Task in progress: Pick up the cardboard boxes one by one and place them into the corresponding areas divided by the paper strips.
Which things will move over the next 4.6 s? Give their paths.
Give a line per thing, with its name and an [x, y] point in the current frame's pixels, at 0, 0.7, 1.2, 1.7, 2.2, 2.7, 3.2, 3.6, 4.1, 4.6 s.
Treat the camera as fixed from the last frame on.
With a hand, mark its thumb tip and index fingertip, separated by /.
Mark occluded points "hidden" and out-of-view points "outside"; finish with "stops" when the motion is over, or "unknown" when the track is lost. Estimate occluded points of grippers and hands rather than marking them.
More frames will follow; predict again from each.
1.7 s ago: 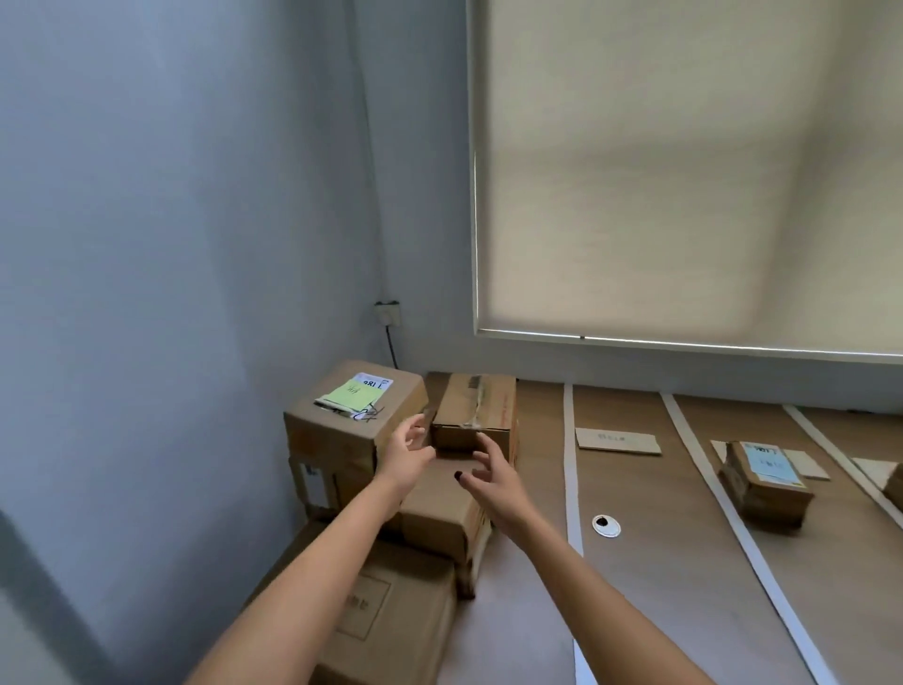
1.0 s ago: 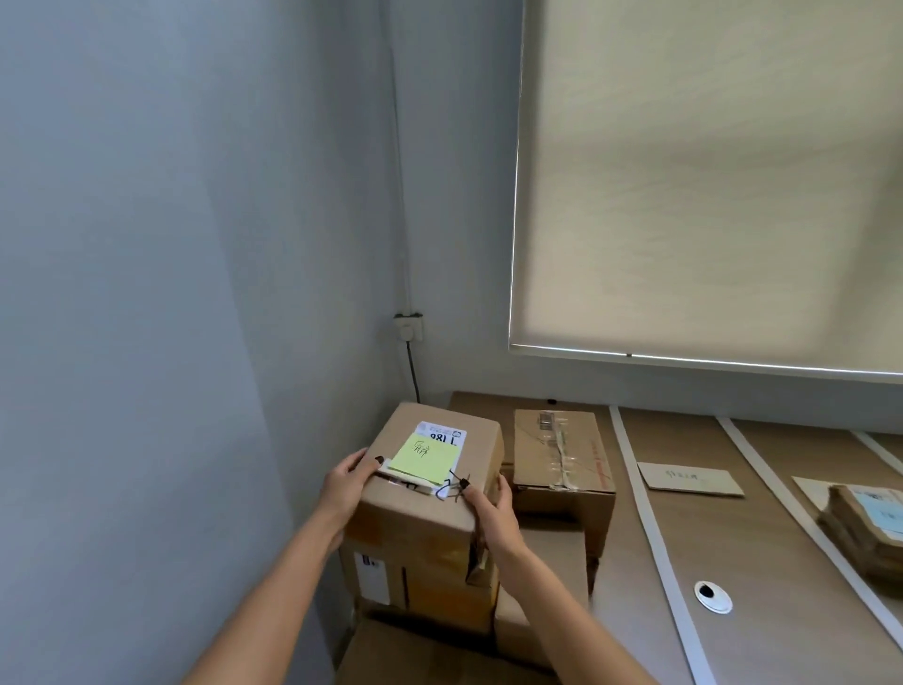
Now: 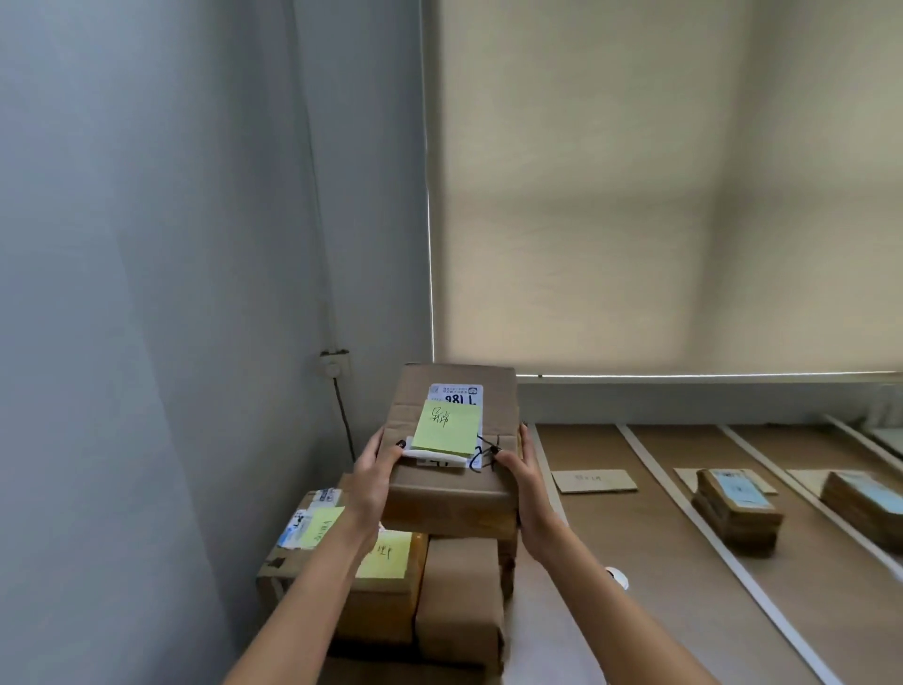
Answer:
large plain box with green note: [451, 448] [857, 507] outside outside outside outside outside outside outside outside
left hand: [402, 441]/[402, 423] [812, 499]/[823, 482] [885, 542]/[854, 516] outside outside outside outside outside outside outside
right hand: [483, 453]/[510, 423] outside outside outside outside outside outside outside outside outside

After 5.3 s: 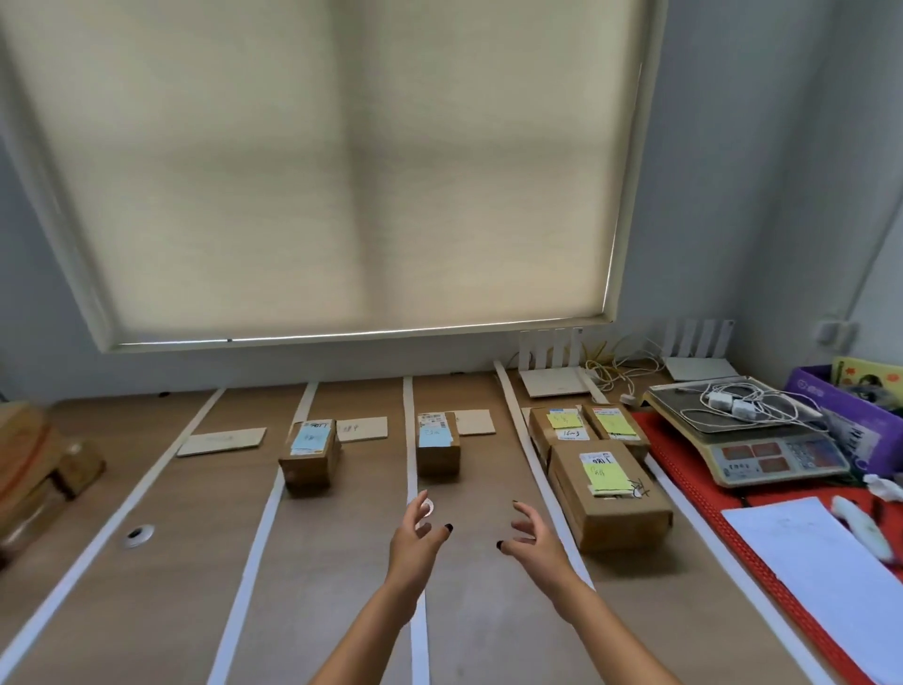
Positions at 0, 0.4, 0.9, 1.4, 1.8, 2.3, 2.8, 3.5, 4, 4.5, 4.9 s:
taped box with red print: [23, 452] [23, 452] [23, 452] [23, 452] [23, 452] [23, 452] outside [32, 441] [105, 436] [126, 431] [112, 443]
left hand: [447, 524]/[429, 489] [333, 563]/[317, 522] [121, 589]/[127, 540] outside outside outside outside outside outside outside outside
right hand: [498, 542]/[510, 501] [384, 584]/[396, 534] [191, 592]/[227, 541] [5, 600]/[52, 550] outside outside outside outside [6, 456]/[79, 406] [80, 435]/[84, 430] [91, 424]/[75, 435]

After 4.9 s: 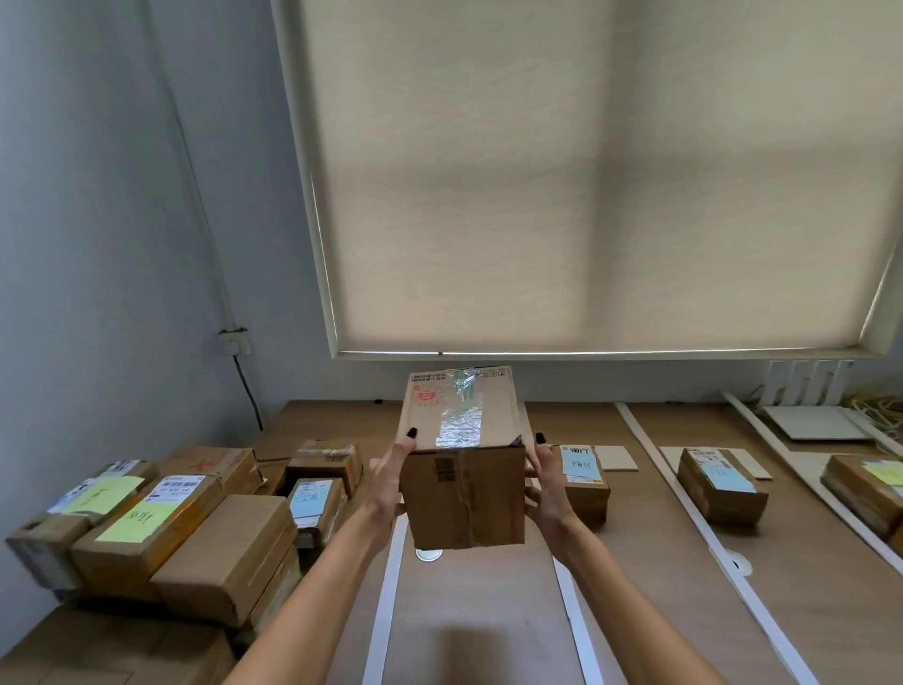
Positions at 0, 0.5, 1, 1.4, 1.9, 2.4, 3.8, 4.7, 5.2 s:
taped box with red print: [463, 456] [469, 462] [461, 471] [456, 470] [491, 522] [674, 589] outside outside outside
left hand: [407, 432]/[431, 446] [418, 465]/[416, 443] [400, 441]/[425, 447] [414, 485]/[404, 442] [466, 546]/[448, 510] [694, 625]/[639, 562] outside outside outside
right hand: [534, 441]/[508, 451] [484, 503]/[512, 444] [499, 491]/[507, 458] [479, 501]/[494, 461] [510, 555]/[540, 507] [768, 634]/[779, 593] outside outside outside

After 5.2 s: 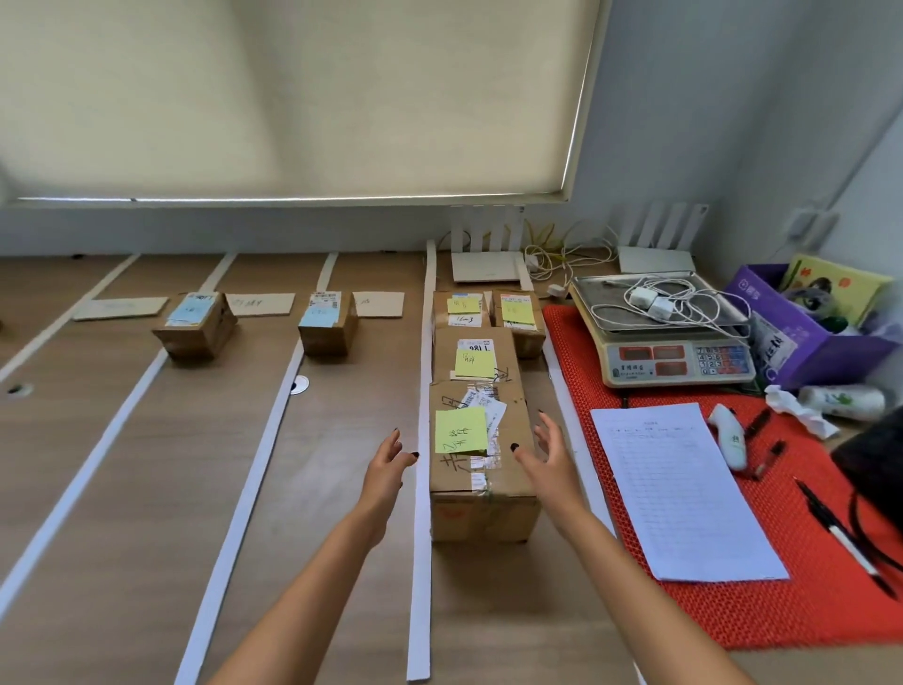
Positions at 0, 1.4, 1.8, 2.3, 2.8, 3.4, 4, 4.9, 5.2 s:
left hand: [411, 451]/[398, 429] outside outside outside outside outside outside outside outside
right hand: [514, 444]/[537, 409] outside outside outside outside outside outside outside outside

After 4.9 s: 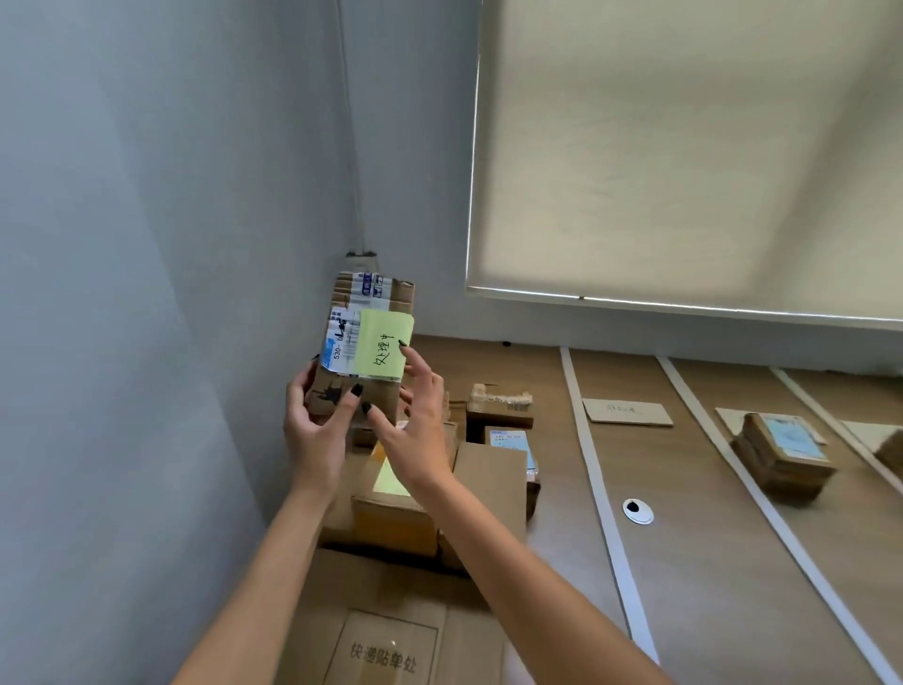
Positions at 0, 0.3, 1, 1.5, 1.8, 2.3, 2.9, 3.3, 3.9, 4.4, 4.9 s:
small narrow box with green note: [363, 346] [553, 347] outside outside outside [861, 453] stops
left hand: [354, 389]/[322, 361] [548, 385]/[511, 350] outside outside outside [888, 486]/[859, 467] [899, 486]/[864, 460] outside outside [801, 555]/[766, 495] [436, 472]/[431, 431]
right hand: [366, 405]/[396, 346] [550, 401]/[577, 370] outside outside outside outside/[897, 469] outside outside outside [843, 569]/[841, 496] [488, 508]/[512, 454]

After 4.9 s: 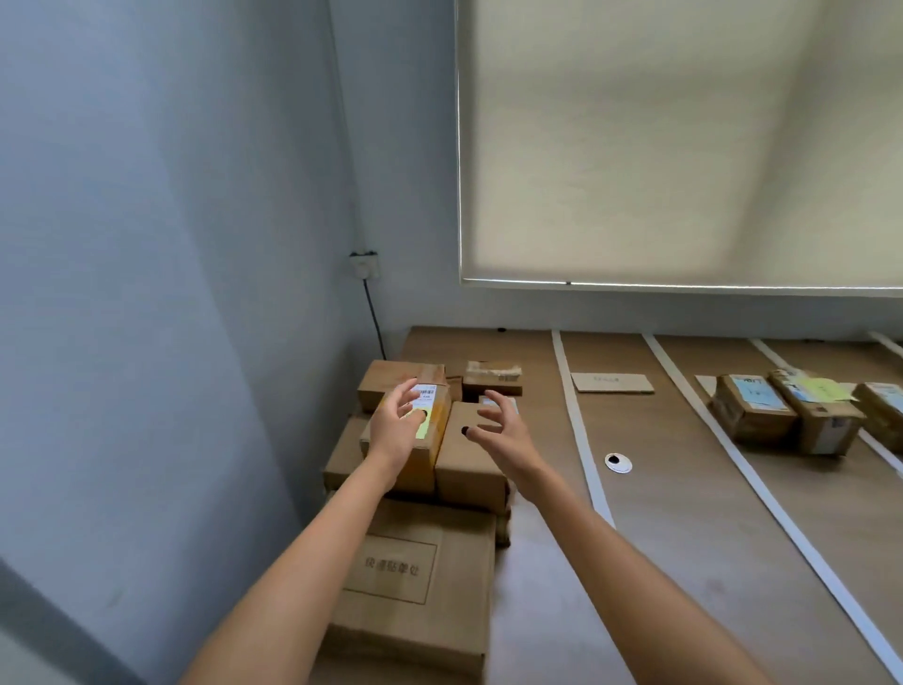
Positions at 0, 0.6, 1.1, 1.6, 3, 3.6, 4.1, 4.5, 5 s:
yellow-taped box with green note: [416, 431] [403, 429] [376, 410] [403, 352] [832, 444] [852, 453] [813, 453] [823, 449] [869, 436]
left hand: [420, 405]/[416, 375] [370, 427]/[356, 411] [355, 420]/[344, 407] [399, 374]/[373, 353] [832, 465]/[774, 429] [861, 471]/[807, 444] [812, 459]/[774, 442] [811, 451]/[771, 433] [833, 429]/[788, 400]
right hand: [460, 428]/[482, 392] [409, 439]/[434, 406] [377, 425]/[398, 385] [406, 387]/[446, 353] [847, 476]/[875, 442] [869, 481]/[878, 456] [827, 471]/[834, 454] [837, 463]/[853, 442] [854, 443]/[876, 408]

